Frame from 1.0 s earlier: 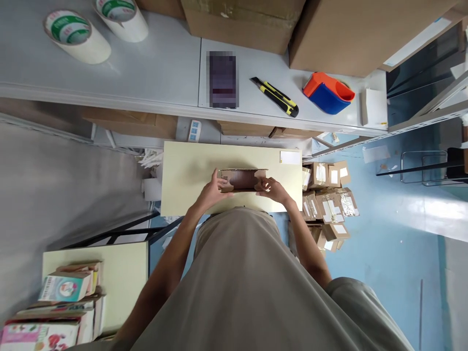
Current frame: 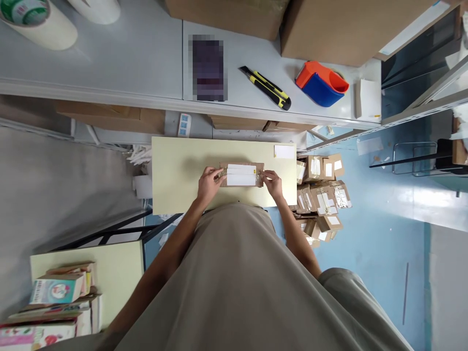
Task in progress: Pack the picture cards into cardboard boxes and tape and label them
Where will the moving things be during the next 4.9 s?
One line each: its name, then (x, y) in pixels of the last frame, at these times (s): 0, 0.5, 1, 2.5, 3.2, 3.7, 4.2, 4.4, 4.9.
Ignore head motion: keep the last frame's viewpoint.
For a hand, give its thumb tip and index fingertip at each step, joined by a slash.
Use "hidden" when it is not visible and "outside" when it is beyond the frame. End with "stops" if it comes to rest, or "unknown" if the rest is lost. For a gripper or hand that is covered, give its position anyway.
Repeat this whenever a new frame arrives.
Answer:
orange and blue tape dispenser: (322, 84) (322, 84) (322, 84) (256, 159) (214, 179) (206, 181) (217, 197) (221, 199) (224, 194)
left hand: (224, 174)/(224, 170) (221, 174)/(223, 172) (233, 162)/(237, 158) (253, 179)/(248, 175) (180, 184)/(178, 172) (167, 188)/(169, 174) (185, 187)/(196, 188) (189, 190)/(202, 194) (195, 185)/(205, 186)
right hand: (261, 175)/(259, 174) (261, 176)/(260, 174) (271, 166)/(266, 166) (254, 175)/(260, 166) (213, 192)/(224, 175) (207, 195)/(216, 179) (210, 206)/(221, 198) (209, 206)/(225, 200) (207, 200)/(229, 200)

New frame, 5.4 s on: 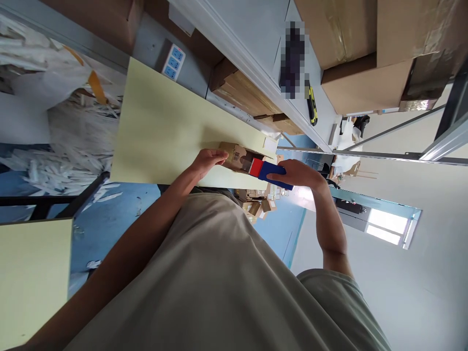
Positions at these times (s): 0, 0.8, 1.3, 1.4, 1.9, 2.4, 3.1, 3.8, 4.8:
small brown cardboard box: (243, 159) (243, 159) (243, 159) (243, 159) (247, 163) (247, 164) (249, 164) (252, 166) (255, 164)
orange and blue tape dispenser: (270, 173) (257, 163) (258, 164) (258, 164) (259, 169) (257, 172) (256, 170) (265, 172) (248, 166)
right hand: (264, 177)/(280, 180) (248, 168)/(264, 168) (251, 166)/(265, 165) (252, 167)/(265, 166) (256, 173)/(267, 173) (255, 176)/(264, 173) (253, 176)/(263, 172) (260, 176)/(270, 171) (257, 169)/(257, 163)

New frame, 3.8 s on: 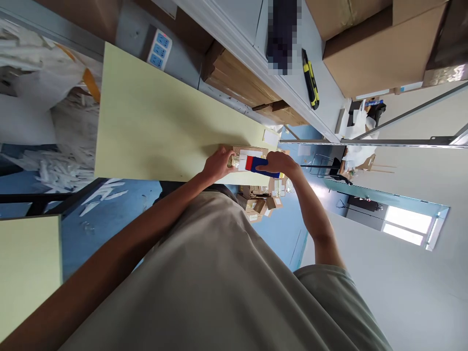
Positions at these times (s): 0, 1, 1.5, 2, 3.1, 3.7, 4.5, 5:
orange and blue tape dispenser: (263, 166) (253, 160) (276, 160) (281, 159) (281, 153) (334, 105) (330, 101) (330, 101)
left hand: (233, 168)/(234, 157) (226, 157)/(221, 157) (228, 156)/(225, 157) (229, 155)/(225, 156) (252, 143)/(250, 136) (339, 120)/(342, 112) (229, 156)/(223, 154) (238, 154)/(224, 149)
right hand: (255, 169)/(267, 165) (253, 163)/(254, 156) (276, 165)/(278, 164) (279, 163)/(281, 159) (282, 157)/(282, 157) (333, 115)/(334, 107) (264, 162)/(264, 155) (254, 159)/(260, 156)

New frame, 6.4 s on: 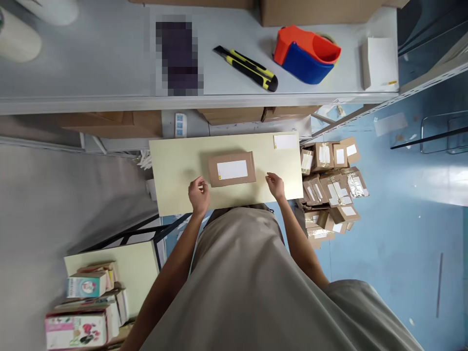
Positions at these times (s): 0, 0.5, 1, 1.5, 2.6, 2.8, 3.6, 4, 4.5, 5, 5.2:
white adhesive label: (286, 141) (286, 141) (286, 141) (285, 140) (302, 137) (301, 138) (289, 148) (274, 147) (226, 156) (156, 167) (133, 170)
left hand: (204, 182)/(205, 177) (267, 158)/(266, 152) (276, 150)/(274, 150) (276, 149)/(275, 147) (293, 150)/(292, 141) (293, 152)/(293, 140) (279, 152)/(285, 159) (266, 169)/(266, 167) (225, 183)/(224, 184) (157, 201)/(163, 201) (135, 205)/(144, 204)
right hand: (266, 176)/(265, 175) (293, 150)/(292, 150) (290, 147)/(290, 144) (292, 145)/(291, 144) (309, 138)/(306, 140) (307, 138)/(304, 140) (293, 161)/(285, 158) (283, 162)/(274, 159) (249, 174)/(234, 166) (203, 185)/(187, 176) (188, 187)/(172, 178)

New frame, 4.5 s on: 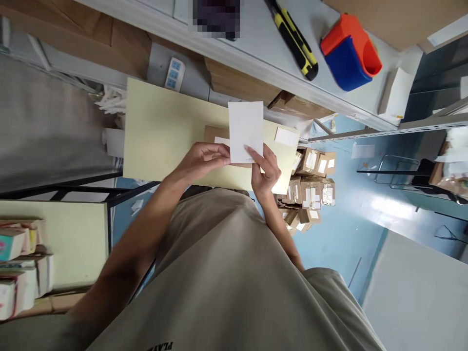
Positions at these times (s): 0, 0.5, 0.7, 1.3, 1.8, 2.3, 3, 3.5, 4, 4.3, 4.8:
white adhesive label: (246, 132) (168, 117) (137, 110) (98, 95) (87, 131) (108, 145) (160, 132) (181, 150) (208, 153) (234, 156) (235, 162)
left hand: (234, 161)/(229, 162) (147, 158)/(152, 161) (115, 155)/(124, 158) (71, 144)/(83, 149) (90, 144)/(95, 145) (112, 152)/(119, 153) (100, 135)/(87, 140) (102, 113)/(102, 91) (215, 171)/(199, 154) (237, 171)/(220, 160) (226, 166)/(215, 160)
right hand: (256, 159)/(243, 147) (204, 156)/(187, 140) (185, 153)/(167, 137) (163, 147)/(144, 129) (126, 148)/(122, 133) (132, 146)/(135, 147) (184, 143)/(190, 149) (202, 151)/(206, 157) (218, 151)/(218, 157) (235, 155)/(230, 159) (255, 162)/(252, 165)

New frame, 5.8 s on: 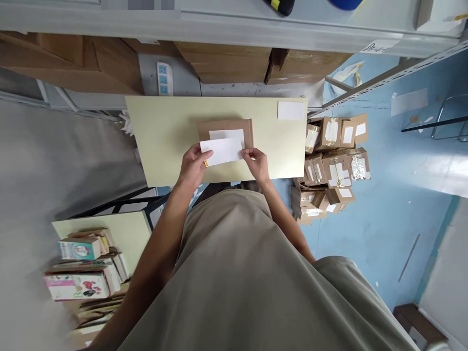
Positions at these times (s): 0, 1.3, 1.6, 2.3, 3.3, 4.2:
white adhesive label: (222, 151) (225, 143) (225, 141) stops
left hand: (214, 152)/(208, 145) (209, 138)/(207, 145) (210, 135)/(207, 141) (211, 134)/(208, 140) (213, 135)/(210, 140) (213, 138)/(213, 139)
right hand: (240, 149)/(242, 154) (244, 141)/(244, 148) (242, 142)/(242, 146) (244, 142)/(242, 145) (246, 144)/(244, 147) (228, 137)/(228, 139)

